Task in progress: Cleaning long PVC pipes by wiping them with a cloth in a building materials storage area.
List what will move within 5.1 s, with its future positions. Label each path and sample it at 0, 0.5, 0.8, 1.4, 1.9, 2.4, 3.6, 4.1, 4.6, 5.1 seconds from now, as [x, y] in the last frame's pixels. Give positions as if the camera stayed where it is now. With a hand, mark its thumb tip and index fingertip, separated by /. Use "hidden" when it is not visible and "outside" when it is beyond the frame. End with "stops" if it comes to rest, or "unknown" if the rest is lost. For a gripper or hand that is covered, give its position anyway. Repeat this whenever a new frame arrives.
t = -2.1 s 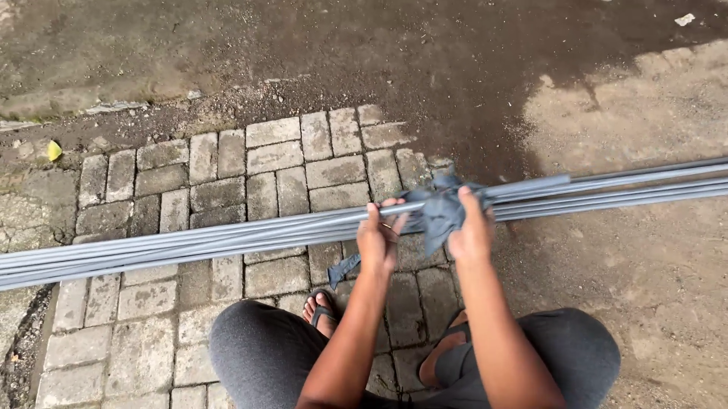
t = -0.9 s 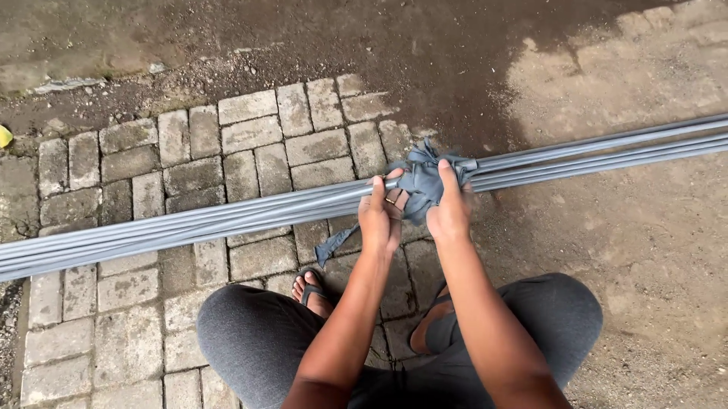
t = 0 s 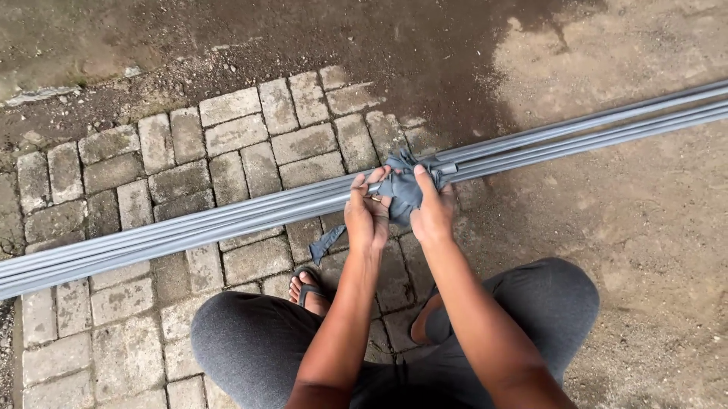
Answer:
long gray PVC pipe: [239, 222] [240, 220] [245, 220] [343, 147] [297, 82] outside hidden hidden hidden hidden
dark gray cloth: [404, 187] [413, 183] [419, 181] [396, 125] outside hidden hidden hidden hidden hidden
left hand: [366, 184]/[363, 179] [364, 181]/[372, 178] [366, 181]/[375, 178] [302, 154]/[317, 154] [137, 140]/[151, 138] outside unknown
right hand: [417, 162]/[429, 173] [428, 155]/[436, 167] [439, 155]/[446, 165] [415, 96]/[417, 107] outside unknown

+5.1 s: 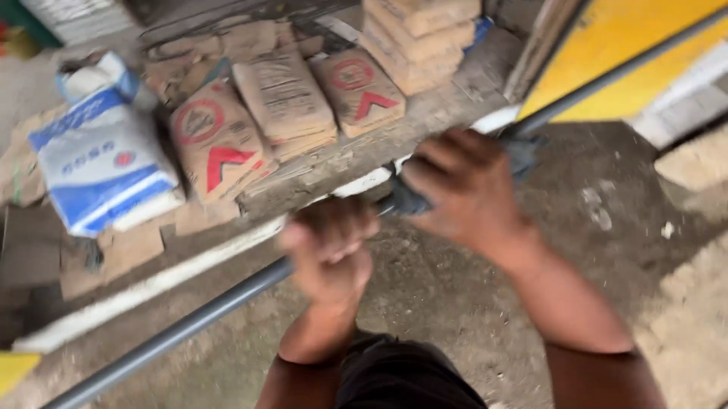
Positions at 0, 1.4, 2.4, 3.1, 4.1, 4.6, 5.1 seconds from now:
long gray PVC pipe: [384, 207] outside outside outside [254, 280] [221, 249] [151, 270]
dark gray cloth: [455, 180] outside outside outside outside [105, 373] [93, 370]
left hand: [268, 241]/[313, 268] outside outside [452, 384]/[415, 353] [196, 297]/[184, 286] [144, 277]/[144, 271] [147, 211]/[147, 210]
right hand: [409, 176]/[422, 184] outside outside outside outside outside outside/[92, 402]

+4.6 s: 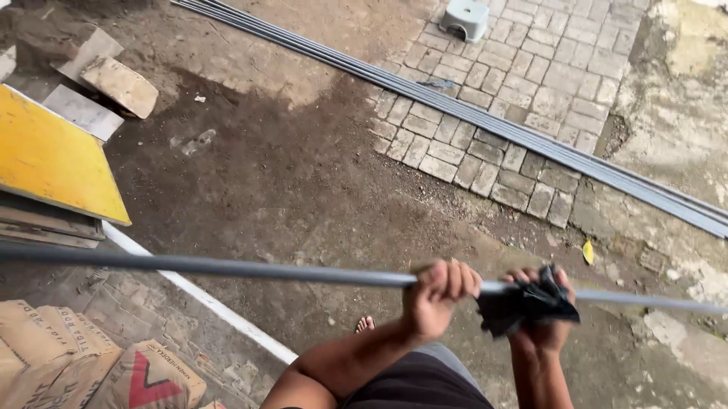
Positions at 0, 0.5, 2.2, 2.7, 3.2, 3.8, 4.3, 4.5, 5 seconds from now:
long gray PVC pipe: [381, 279] [435, 314] outside outside outside outside outside outside outside
dark gray cloth: [526, 304] [534, 320] hidden outside outside outside outside outside outside
left hand: [436, 276]/[436, 301] [386, 309]/[388, 335] outside outside outside outside outside outside unknown

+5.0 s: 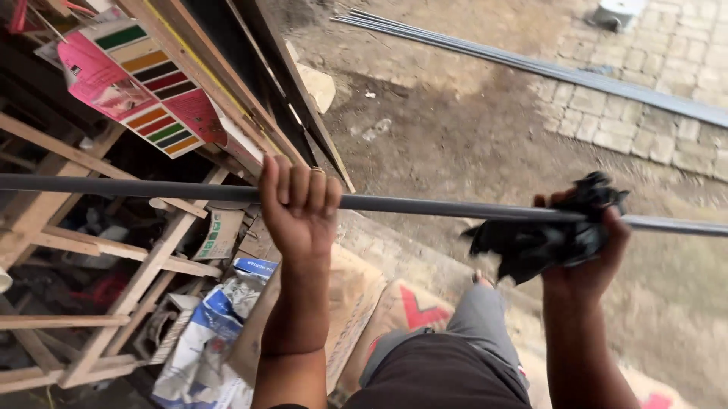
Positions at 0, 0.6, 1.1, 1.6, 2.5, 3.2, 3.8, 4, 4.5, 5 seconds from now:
long gray PVC pipe: [370, 203] [227, 298] [185, 378] outside outside outside outside outside outside outside
dark gray cloth: [546, 236] [557, 394] outside outside outside outside outside outside outside outside
left hand: [272, 160]/[288, 200] [59, 249]/[104, 291] [3, 350]/[45, 393] outside outside outside outside outside outside outside
right hand: [613, 212]/[579, 194] [615, 384]/[572, 353] outside outside outside outside outside outside outside outside

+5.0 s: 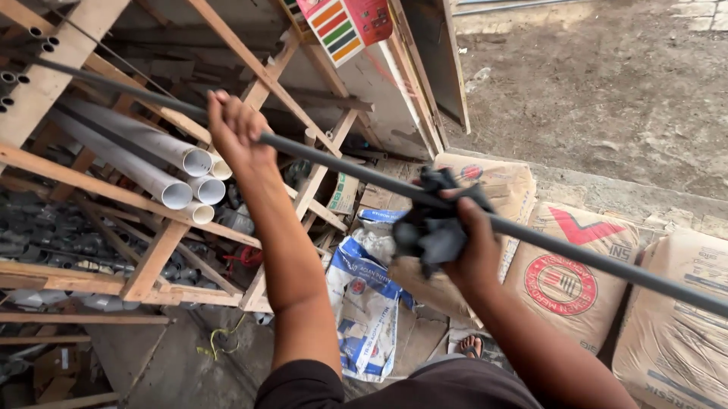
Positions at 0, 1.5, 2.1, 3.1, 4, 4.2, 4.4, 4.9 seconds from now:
long gray PVC pipe: [370, 176] [347, 158] [313, 150] [306, 144] [282, 132] [277, 125] [280, 130] [274, 124]
dark gray cloth: [435, 223] [364, 189] [363, 207] [397, 213] [318, 178] [293, 172] [307, 176] [293, 169]
left hand: [215, 98]/[225, 98] [160, 43]/[144, 29] [184, 53]/[171, 44] [221, 77]/[209, 65] [206, 78]/[193, 74] [194, 67]/[178, 59] [159, 53]/[141, 42] [137, 41]/[117, 27]
right hand: [446, 198]/[431, 187] [384, 168]/[360, 152] [390, 185]/[368, 168] [421, 188]/[399, 172] [332, 150]/[312, 133] [311, 140]/[287, 125] [319, 147]/[295, 131] [296, 130]/[282, 112]

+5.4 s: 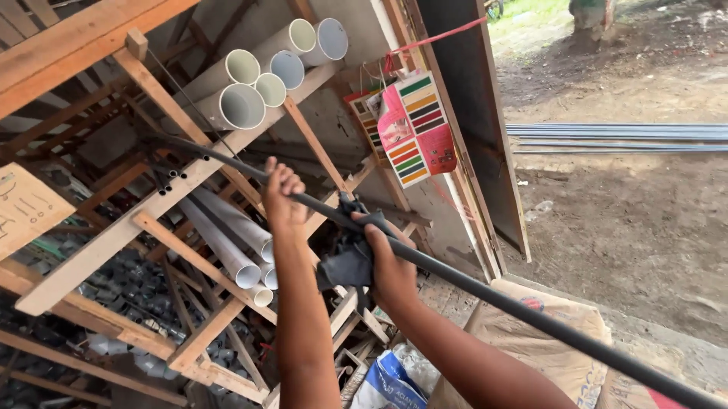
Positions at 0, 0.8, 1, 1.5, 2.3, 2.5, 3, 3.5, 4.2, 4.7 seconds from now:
long gray PVC pipe: [347, 223] [341, 244] [337, 236] [336, 241] [293, 247] [284, 243] [257, 227] [238, 213] [206, 187] [190, 180]
dark gray cloth: [347, 252] [321, 267] [327, 264] [325, 268] [282, 284] [281, 278] [282, 284] [282, 253] [315, 255] [292, 233]
left hand: [280, 166]/[273, 157] [275, 181]/[273, 182] [278, 180]/[270, 179] [269, 181]/[266, 181] [241, 183]/[236, 195] [254, 192]/[248, 203] [250, 196]/[251, 208] [238, 193]/[244, 205] [237, 187]/[236, 195] [206, 194]/[233, 184]
right hand: [358, 224]/[348, 209] [336, 237]/[322, 226] [338, 235]/[325, 229] [330, 236]/[320, 240] [292, 259]/[280, 249] [285, 254]/[277, 248] [281, 251]/[270, 242] [275, 260]/[270, 230] [255, 253]/[240, 224] [232, 228]/[211, 206]

